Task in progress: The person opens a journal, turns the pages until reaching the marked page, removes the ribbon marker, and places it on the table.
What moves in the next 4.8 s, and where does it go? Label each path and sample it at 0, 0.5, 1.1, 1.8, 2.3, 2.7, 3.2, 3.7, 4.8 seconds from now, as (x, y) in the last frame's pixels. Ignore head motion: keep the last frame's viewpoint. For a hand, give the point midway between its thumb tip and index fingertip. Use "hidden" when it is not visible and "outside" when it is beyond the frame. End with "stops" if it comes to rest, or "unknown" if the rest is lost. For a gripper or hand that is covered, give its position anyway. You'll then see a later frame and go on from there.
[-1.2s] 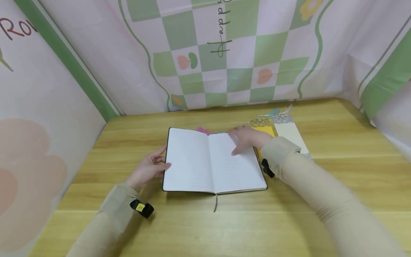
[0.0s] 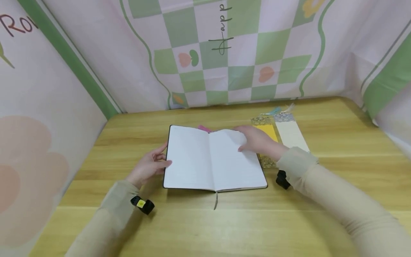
right hand: (244, 139) (248, 126) (229, 133) (212, 161) (209, 168) (223, 158) (240, 143) (242, 140) (245, 125)

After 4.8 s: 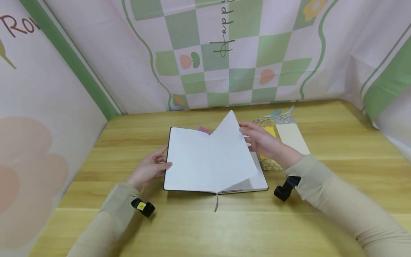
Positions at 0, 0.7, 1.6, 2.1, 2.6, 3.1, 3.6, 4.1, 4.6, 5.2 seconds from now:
right hand: (246, 127) (214, 164) (213, 171) (238, 147) (242, 143) (248, 138) (250, 134) (225, 139) (206, 167) (209, 160)

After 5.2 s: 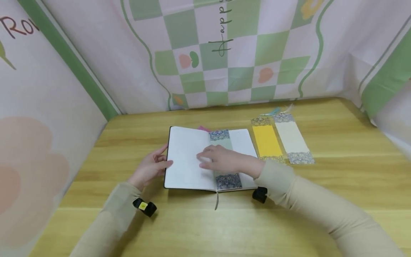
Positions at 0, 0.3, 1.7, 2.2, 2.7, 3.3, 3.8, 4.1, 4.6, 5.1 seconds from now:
light blue bookmark: (223, 154) (223, 154) (225, 160) (265, 130) (318, 117) (315, 134) stops
right hand: (209, 159) (233, 142) (238, 148) (279, 120) (336, 110) (329, 128) (331, 129) (325, 124) (276, 129) (242, 140)

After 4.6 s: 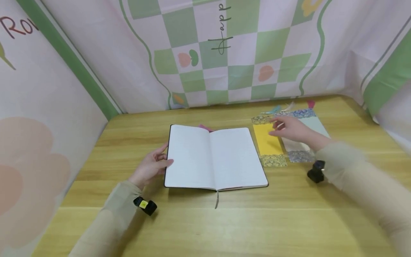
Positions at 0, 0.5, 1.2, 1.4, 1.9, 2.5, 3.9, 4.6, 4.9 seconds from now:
right hand: (277, 128) (243, 139) (243, 139) (242, 138) (246, 130) (229, 133) (219, 162) (237, 139) (241, 138)

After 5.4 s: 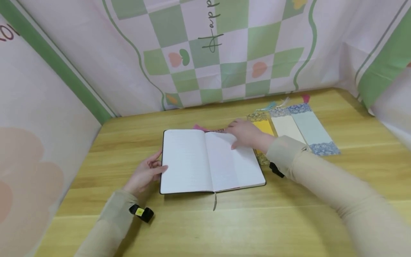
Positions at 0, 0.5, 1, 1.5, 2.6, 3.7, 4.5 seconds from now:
right hand: (236, 140) (241, 137) (239, 128) (218, 152) (205, 165) (236, 142) (235, 148)

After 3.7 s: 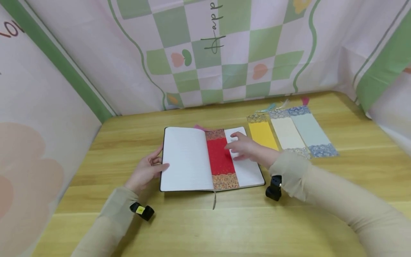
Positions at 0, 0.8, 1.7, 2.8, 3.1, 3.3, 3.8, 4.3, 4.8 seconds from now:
black journal with white pages: (210, 159) (210, 159) (210, 159) (210, 159) (210, 158) (210, 159) (212, 157) (215, 156) (227, 155)
red bookmark: (221, 158) (223, 158) hidden (338, 130) stops
left hand: (175, 154) (175, 154) (175, 154) (175, 154) (175, 153) (175, 154) (178, 147) (193, 138) (226, 145)

